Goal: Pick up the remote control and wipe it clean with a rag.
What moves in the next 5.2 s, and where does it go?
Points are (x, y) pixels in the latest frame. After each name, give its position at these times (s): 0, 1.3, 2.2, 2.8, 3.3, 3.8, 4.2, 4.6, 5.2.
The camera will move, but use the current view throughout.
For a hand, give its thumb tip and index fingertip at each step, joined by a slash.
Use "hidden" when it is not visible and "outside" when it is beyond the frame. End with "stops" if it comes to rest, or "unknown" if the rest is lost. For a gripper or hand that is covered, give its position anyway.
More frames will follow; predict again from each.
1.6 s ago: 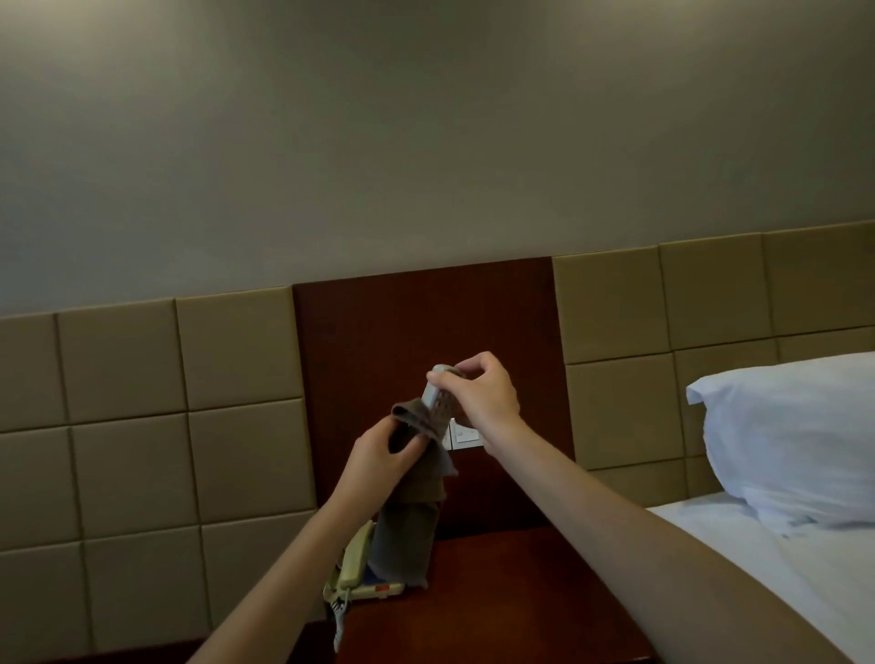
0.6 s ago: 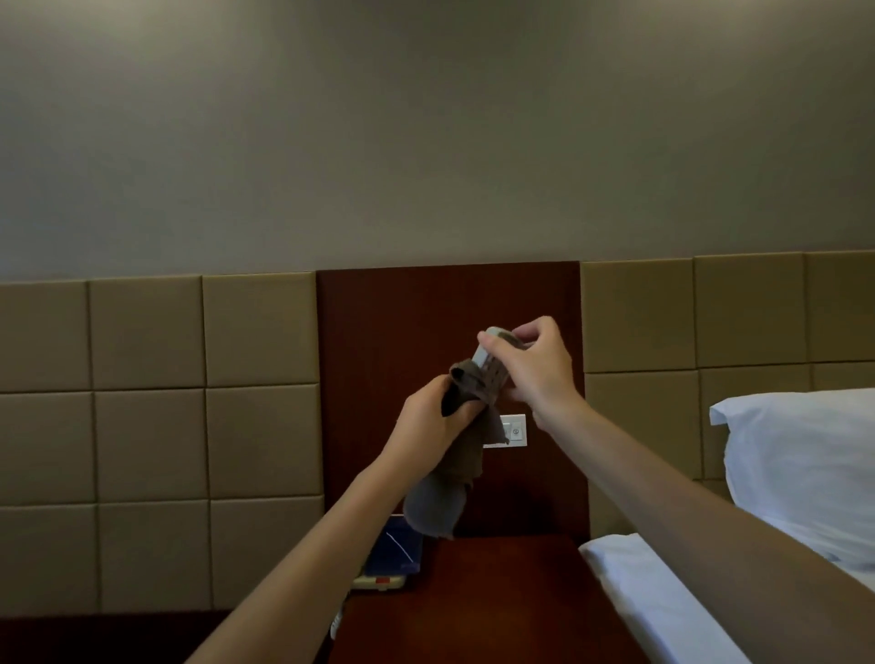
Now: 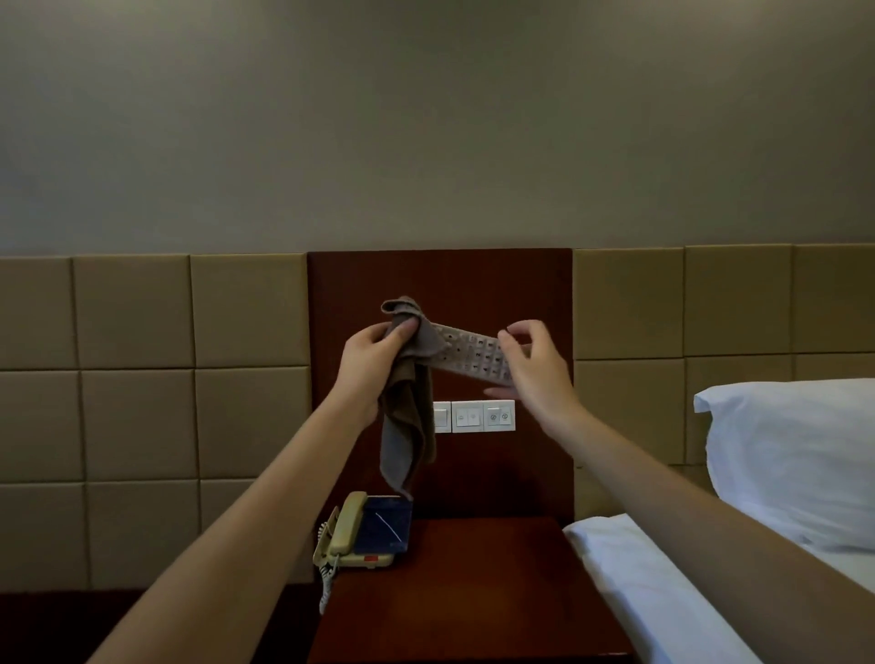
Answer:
light gray remote control: (462, 352) (413, 381) (403, 371) (424, 352) (414, 353) (396, 368) (397, 349) (411, 344) (407, 340)
gray-brown rag: (407, 390) (397, 436) (382, 418) (379, 452) (413, 444) (449, 458) (440, 360) (466, 387) (463, 397)
left hand: (415, 323)/(417, 326) (375, 340)/(383, 349) (377, 340)/(386, 354) (400, 392)/(400, 405) (414, 336)/(411, 346) (363, 339)/(365, 344) (408, 351)/(418, 358) (386, 317)/(367, 323) (387, 305)/(369, 305)
right hand: (498, 336)/(507, 328) (405, 411)/(434, 364) (396, 404)/(422, 360) (428, 381)/(437, 373) (423, 381)/(413, 392) (452, 381)/(440, 403) (414, 360)/(415, 334) (463, 381)/(463, 367) (453, 375)/(445, 367)

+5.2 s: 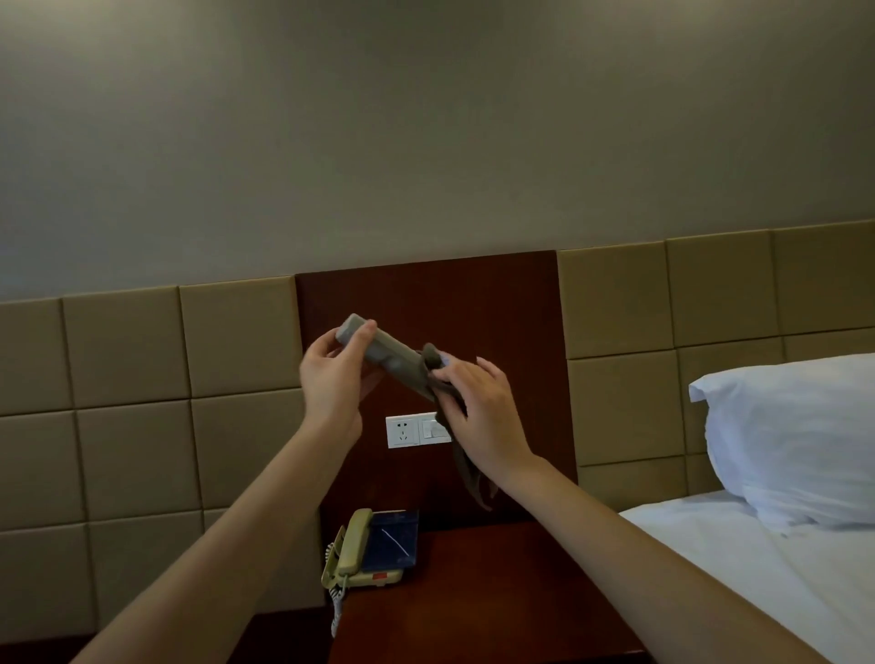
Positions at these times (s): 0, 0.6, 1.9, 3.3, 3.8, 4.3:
light gray remote control: (392, 356) (379, 363) (426, 375) (394, 390) (390, 363) (440, 394)
gray-brown rag: (451, 408) (429, 422) (430, 366) (456, 358) (433, 383) (475, 400)
left hand: (369, 324)/(353, 325) (342, 350)/(346, 352) (418, 377)/(443, 372) (400, 370)/(406, 380) (376, 346)/(385, 334) (437, 383)/(433, 353)
right hand: (440, 387)/(432, 380) (447, 362)/(444, 359) (425, 411)/(413, 393) (457, 327)/(448, 308) (413, 380)/(400, 356) (473, 340)/(460, 329)

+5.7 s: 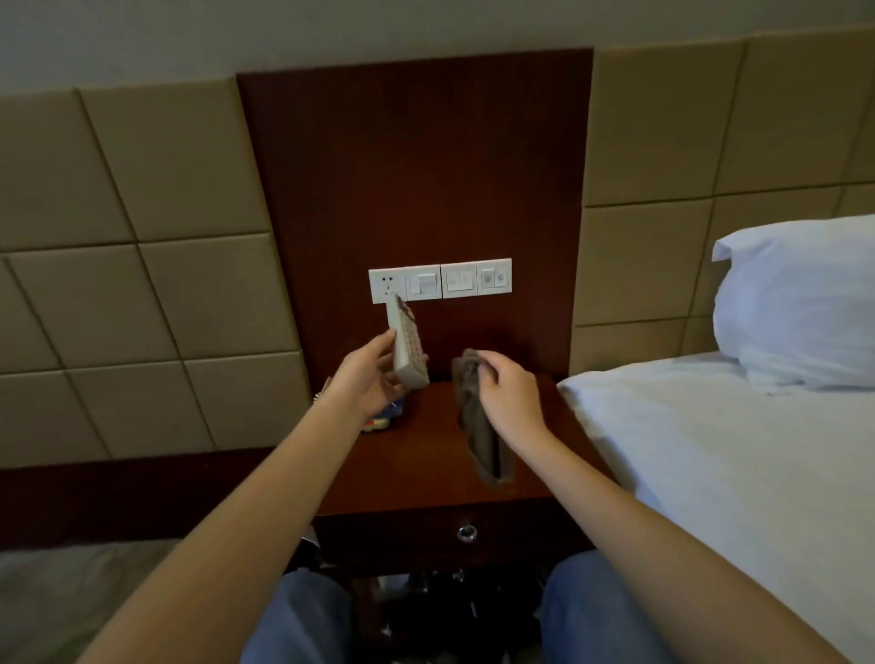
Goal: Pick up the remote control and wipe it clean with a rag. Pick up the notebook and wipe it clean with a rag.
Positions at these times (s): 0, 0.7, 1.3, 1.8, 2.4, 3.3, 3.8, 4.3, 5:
light gray remote control: (406, 342) (485, 395) (537, 388) (541, 380) (547, 389) stops
gray-brown rag: (479, 418) (511, 515) (511, 515) (511, 515) (528, 518) (486, 376) (448, 329) (410, 247) (476, 155)
dark blue notebook: (388, 408) (388, 408) (388, 408) (388, 408) (388, 408) (409, 381) (424, 307) (393, 179) (379, 172)
left hand: (395, 334)/(400, 341) (480, 392)/(486, 396) (529, 396)/(535, 400) (525, 389)/(527, 387) (417, 410)/(417, 420) (413, 401)/(405, 389) (427, 361)/(429, 335) (375, 254)/(385, 219) (367, 242)/(368, 191)
right hand: (481, 361)/(472, 344) (490, 398)/(497, 400) (529, 406)/(543, 396) (531, 398)/(552, 385) (491, 448)/(510, 447) (489, 339)/(491, 340) (434, 343)/(426, 320) (404, 273)/(387, 231) (389, 140)/(393, 102)

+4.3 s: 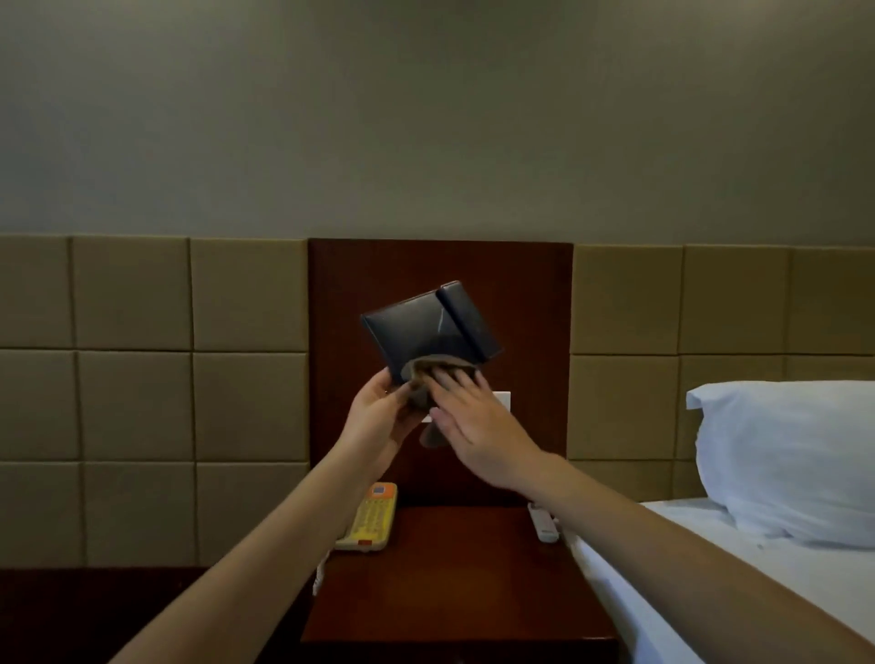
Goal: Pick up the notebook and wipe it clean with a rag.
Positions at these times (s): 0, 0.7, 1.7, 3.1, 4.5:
gray-brown rag: (435, 381) (487, 323) (460, 293) (424, 345) (533, 305)
dark blue notebook: (431, 335) (426, 334) (443, 313) (432, 315) (469, 331)
left hand: (415, 386)/(425, 362) (415, 379)/(421, 347) (426, 362)/(434, 329) (411, 367)/(423, 343) (437, 365)/(447, 333)
right hand: (435, 401)/(424, 369) (434, 315)/(436, 289) (432, 288)/(434, 257) (405, 361)/(390, 321) (478, 286)/(477, 255)

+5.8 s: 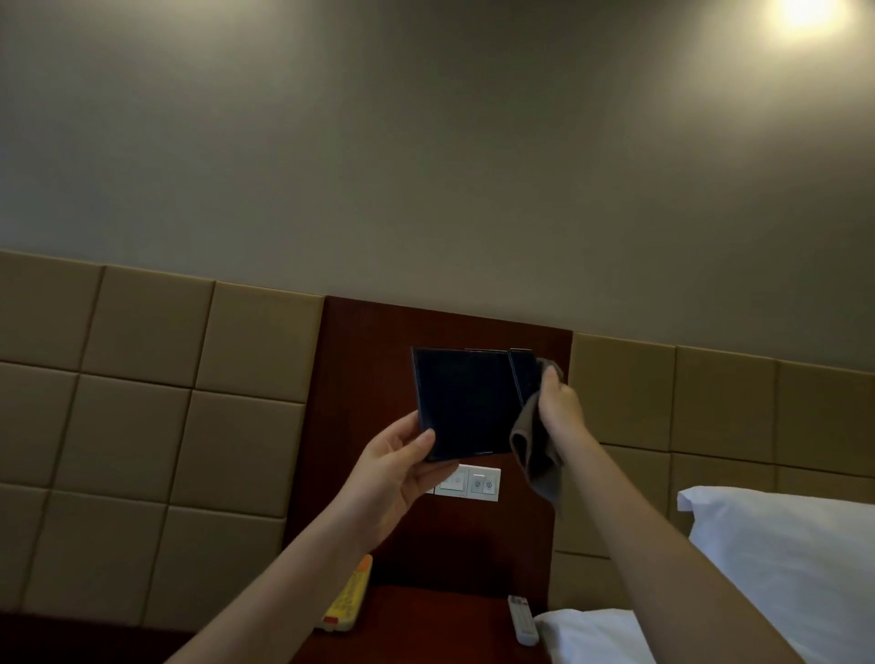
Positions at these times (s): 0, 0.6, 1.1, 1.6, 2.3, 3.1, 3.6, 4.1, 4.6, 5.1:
gray-brown rag: (537, 438) (428, 416) (461, 410) (451, 441) (428, 453) (418, 470) (471, 449) (465, 450) (486, 447) (472, 427)
dark blue notebook: (477, 403) (452, 378) (452, 404) (435, 419) (387, 395) (411, 372) (431, 396) (439, 394) (479, 457) (469, 428)
left hand: (435, 436)/(450, 408) (411, 415)/(424, 393) (414, 431)/(430, 408) (425, 452)/(434, 411) (354, 420)/(379, 419) (374, 402)/(394, 392) (406, 417)/(429, 412) (422, 436)/(448, 430) (447, 472)/(471, 469) (437, 448)/(462, 444)
right hand: (549, 369)/(533, 392) (409, 414)/(418, 370) (424, 380)/(426, 350) (444, 366)/(449, 364) (441, 407)/(437, 382) (372, 431)/(381, 379) (434, 397)/(440, 358) (427, 387)/(420, 350) (445, 385)/(445, 346) (435, 364)/(441, 326)

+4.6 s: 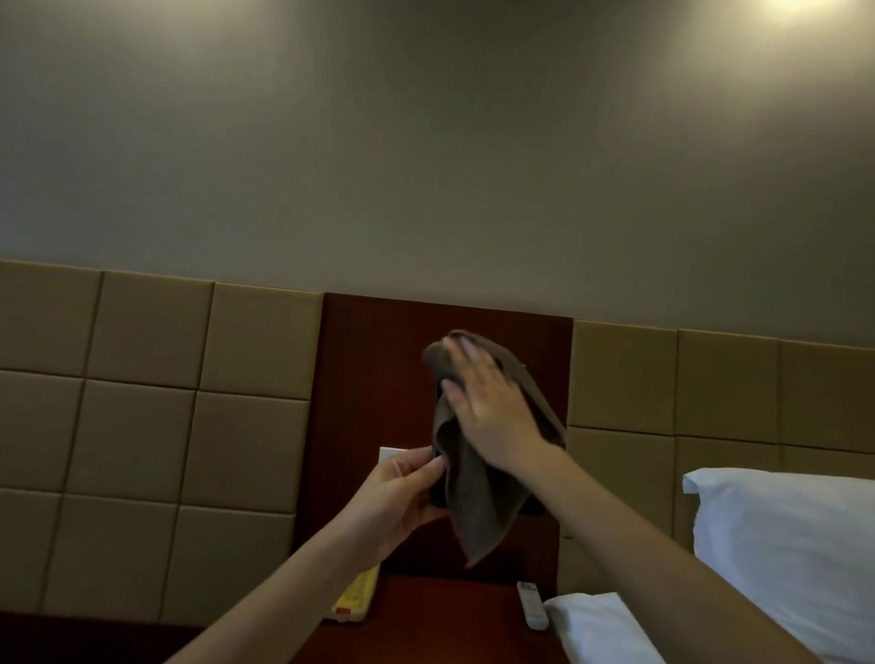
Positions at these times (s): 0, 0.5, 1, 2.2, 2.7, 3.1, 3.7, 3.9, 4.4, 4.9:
gray-brown rag: (488, 435) (473, 416) (474, 425) (453, 411) (454, 472) (473, 492) (438, 457) (442, 440) (490, 415) (470, 437)
dark blue notebook: (481, 445) (470, 417) (448, 366) (429, 361) (438, 377) (422, 422) (402, 390) (403, 397) (436, 406) (429, 402)
left hand: (450, 461)/(473, 457) (438, 437)/(464, 433) (414, 401)/(438, 388) (407, 402)/(428, 401) (442, 413)/(436, 384) (373, 398)/(362, 374) (366, 374)/(395, 385) (368, 378)/(396, 386) (408, 391)/(435, 394) (389, 386)/(418, 386)
right hand: (445, 375)/(444, 336) (434, 354)/(440, 317) (483, 355)/(510, 323) (439, 350)/(457, 319) (463, 353)/(442, 354) (459, 402)/(444, 411) (358, 455)/(372, 398) (410, 409)/(426, 365) (437, 353)/(461, 310) (445, 371)/(467, 334)

